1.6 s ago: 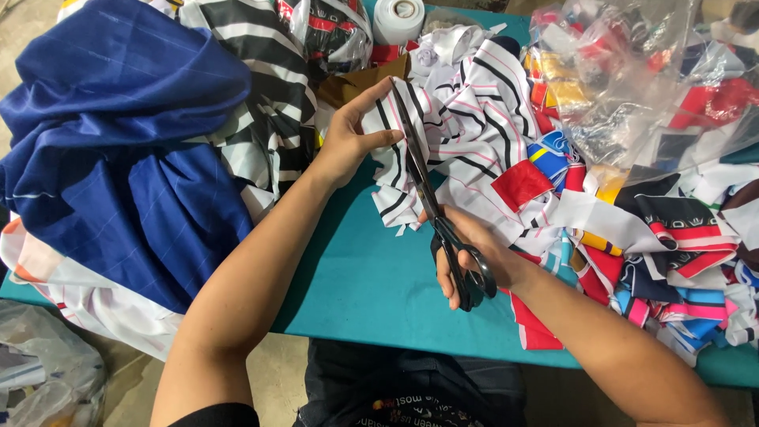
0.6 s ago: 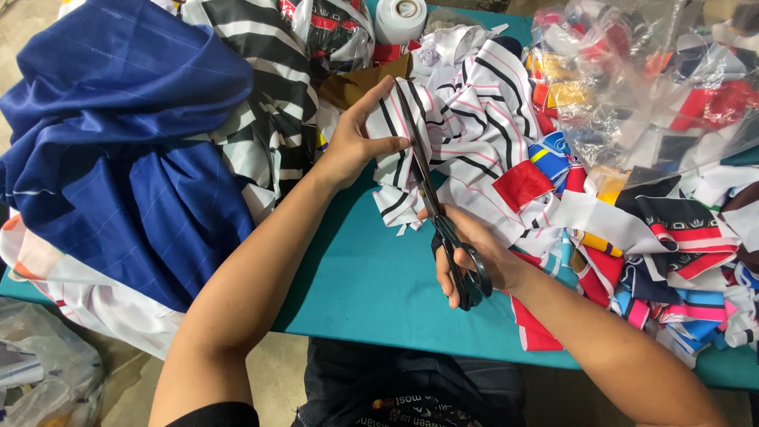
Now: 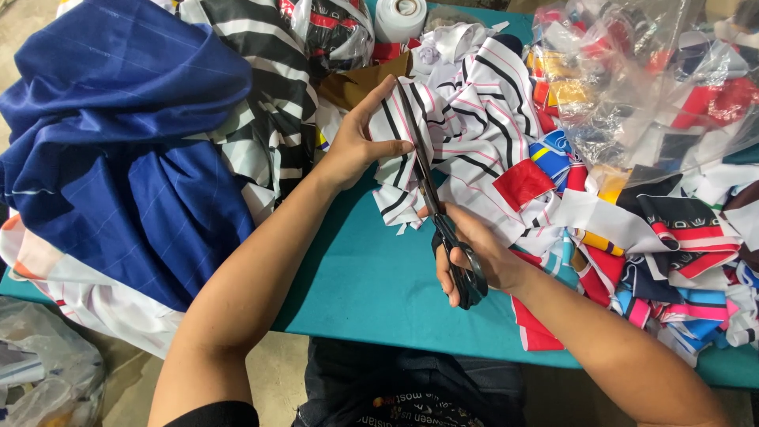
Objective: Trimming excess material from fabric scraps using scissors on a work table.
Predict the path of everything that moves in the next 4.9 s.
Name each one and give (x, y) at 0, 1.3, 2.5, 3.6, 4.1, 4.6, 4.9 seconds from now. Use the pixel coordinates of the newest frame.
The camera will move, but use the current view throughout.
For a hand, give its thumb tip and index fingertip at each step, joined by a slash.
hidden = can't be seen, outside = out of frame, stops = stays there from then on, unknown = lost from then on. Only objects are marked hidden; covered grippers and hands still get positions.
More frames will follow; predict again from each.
left hand: (410, 147)/(394, 77) (405, 147)/(390, 76) (390, 106)/(389, 102) (398, 145)/(396, 86) (398, 145)/(393, 85) (399, 145)/(397, 88) (395, 114)/(392, 92)
right hand: (457, 256)/(417, 220) (441, 259)/(416, 222) (451, 255)/(413, 212) (459, 258)/(416, 219) (453, 257)/(416, 219) (446, 261)/(414, 217) (439, 259)/(414, 208)

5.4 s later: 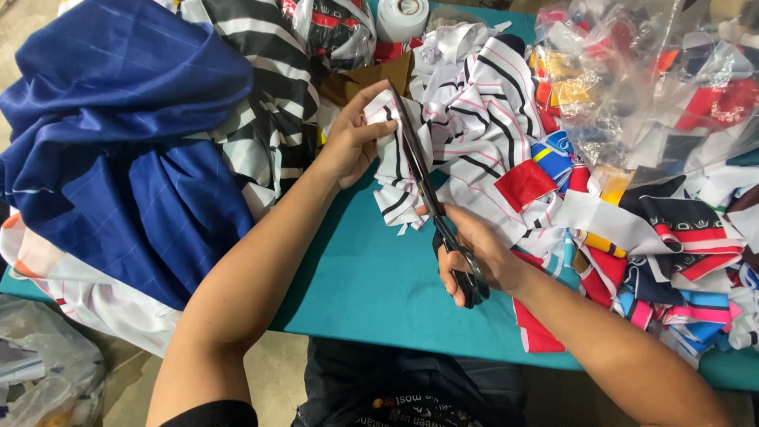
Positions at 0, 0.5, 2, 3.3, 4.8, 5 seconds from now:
large black scissors: (431, 199) (433, 196) (440, 187) stops
left hand: (395, 127)/(388, 84) (405, 130)/(413, 109) (410, 122)/(411, 128) (400, 122)/(392, 100) (406, 122)/(408, 96) (400, 111)/(401, 114)
right hand: (449, 257)/(415, 211) (457, 258)/(416, 213) (455, 246)/(425, 209) (452, 233)/(423, 203) stops

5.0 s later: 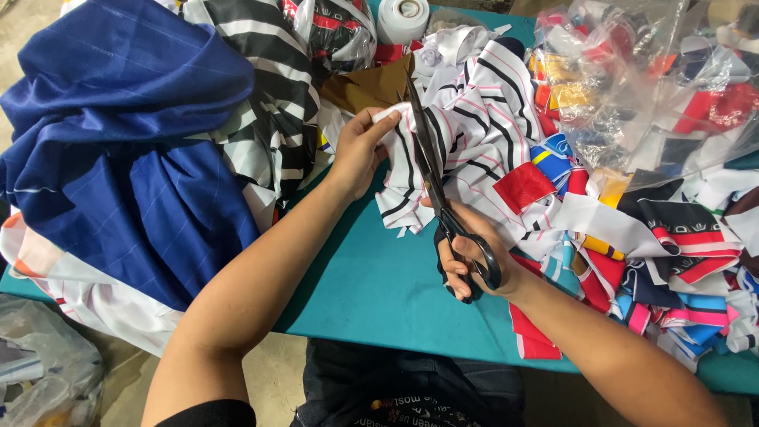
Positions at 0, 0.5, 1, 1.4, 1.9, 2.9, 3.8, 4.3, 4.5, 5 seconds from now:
left hand: (397, 112)/(398, 115) (401, 126)/(409, 100) (403, 127)/(391, 86) (391, 110)/(382, 95) (398, 113)/(396, 112) (389, 140)/(401, 93) (410, 132)/(409, 127) (404, 129)/(407, 129) (406, 130)/(410, 131) (399, 115)/(408, 127)
right hand: (451, 238)/(422, 204) (456, 228)/(423, 201) (455, 235)/(427, 199) (453, 238)/(427, 200) (453, 239)/(422, 204) (470, 243)/(420, 201) (455, 243)/(425, 202) stops

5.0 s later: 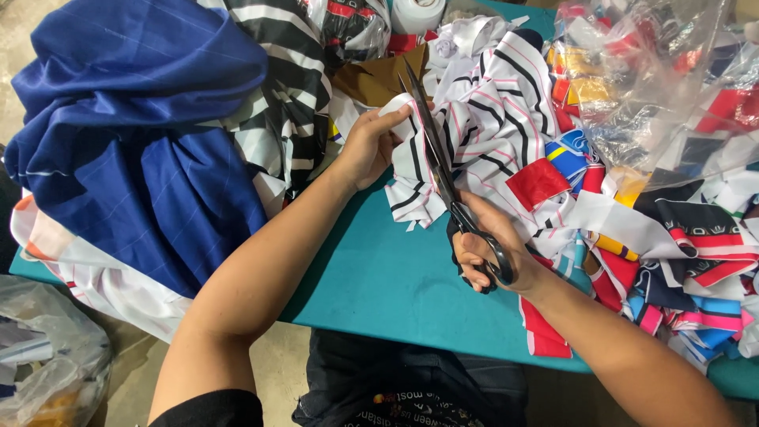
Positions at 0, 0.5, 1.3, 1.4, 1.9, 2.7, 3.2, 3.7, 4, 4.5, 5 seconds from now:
large black scissors: (445, 177) (443, 178) (441, 178) (442, 178) (442, 179) (443, 180) (469, 126) (458, 138) stops
white fabric with black and pink stripes: (414, 155) (412, 156) (413, 156) (413, 155) (412, 156) (412, 160) (419, 165) (419, 177) (432, 189) (429, 192) (439, 190)
left hand: (413, 105)/(422, 119) (414, 103)/(422, 119) (410, 98)/(416, 117) (409, 98)/(414, 117) (409, 99)/(416, 118) (422, 113)/(419, 130) (402, 121)/(406, 92) (412, 138)/(419, 141) (430, 161)/(442, 149) (511, 251)/(512, 244) (511, 250)/(511, 248)
right hand: (463, 235)/(443, 191) (461, 235)/(442, 193) (456, 235)/(441, 193) (455, 237)/(442, 194) (450, 239)/(441, 193) (447, 237)/(440, 191) (486, 185)/(487, 142) (515, 198)/(513, 172) (493, 161)/(478, 140) (468, 135)/(468, 120) (539, 243)/(523, 236)

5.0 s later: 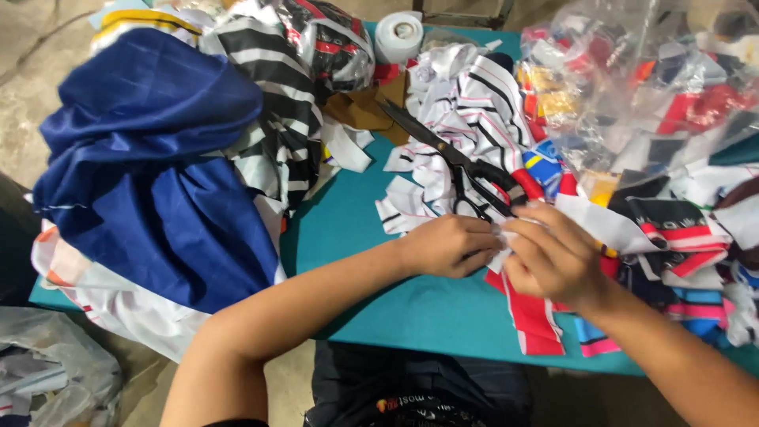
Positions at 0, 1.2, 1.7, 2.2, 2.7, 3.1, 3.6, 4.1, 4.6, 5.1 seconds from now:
white fabric with black and pink stripes: (427, 199) (422, 238) (422, 223) (423, 222) (422, 225) (419, 226) (422, 230) (422, 234) (425, 211) (435, 209)
left hand: (499, 252)/(499, 250) (453, 151)/(458, 147) (441, 181)/(443, 180) (438, 182)/(443, 179) (432, 180)/(440, 173) (431, 173)/(437, 169) (440, 177)/(448, 173) (438, 181)/(453, 164) (422, 160)/(432, 144) (410, 160)/(415, 131)
right hand: (522, 242)/(506, 237) (381, 219)/(379, 179) (457, 201)/(440, 164) (474, 192)/(452, 176) (449, 182)/(444, 161) (445, 191)/(439, 165) (438, 199)/(445, 165) (427, 219)/(429, 219) (435, 213)/(428, 206) (468, 188)/(460, 196)

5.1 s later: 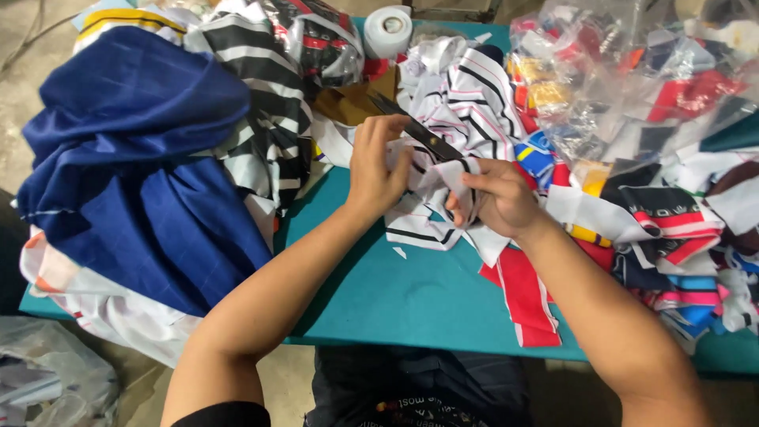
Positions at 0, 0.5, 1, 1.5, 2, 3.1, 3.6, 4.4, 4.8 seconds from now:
white fabric with black and pink stripes: (432, 199) (440, 200) (443, 191) (436, 183) (427, 175) (457, 195) (453, 190) (451, 180) (453, 191)
left hand: (405, 151)/(409, 121) (440, 174)/(448, 164) (438, 176)/(439, 181) (413, 171)/(430, 175) (397, 136)/(402, 133) (432, 173)/(441, 169) (432, 171)/(441, 165) (420, 153)/(426, 158) (447, 179)/(446, 159)
right hand: (464, 178)/(457, 186) (444, 183)/(445, 193) (475, 162)/(468, 170) (445, 182)/(442, 170) (437, 194)/(445, 208) (490, 230)/(500, 220) (446, 188)/(462, 142) (455, 177)/(461, 188) (455, 185)/(463, 195)

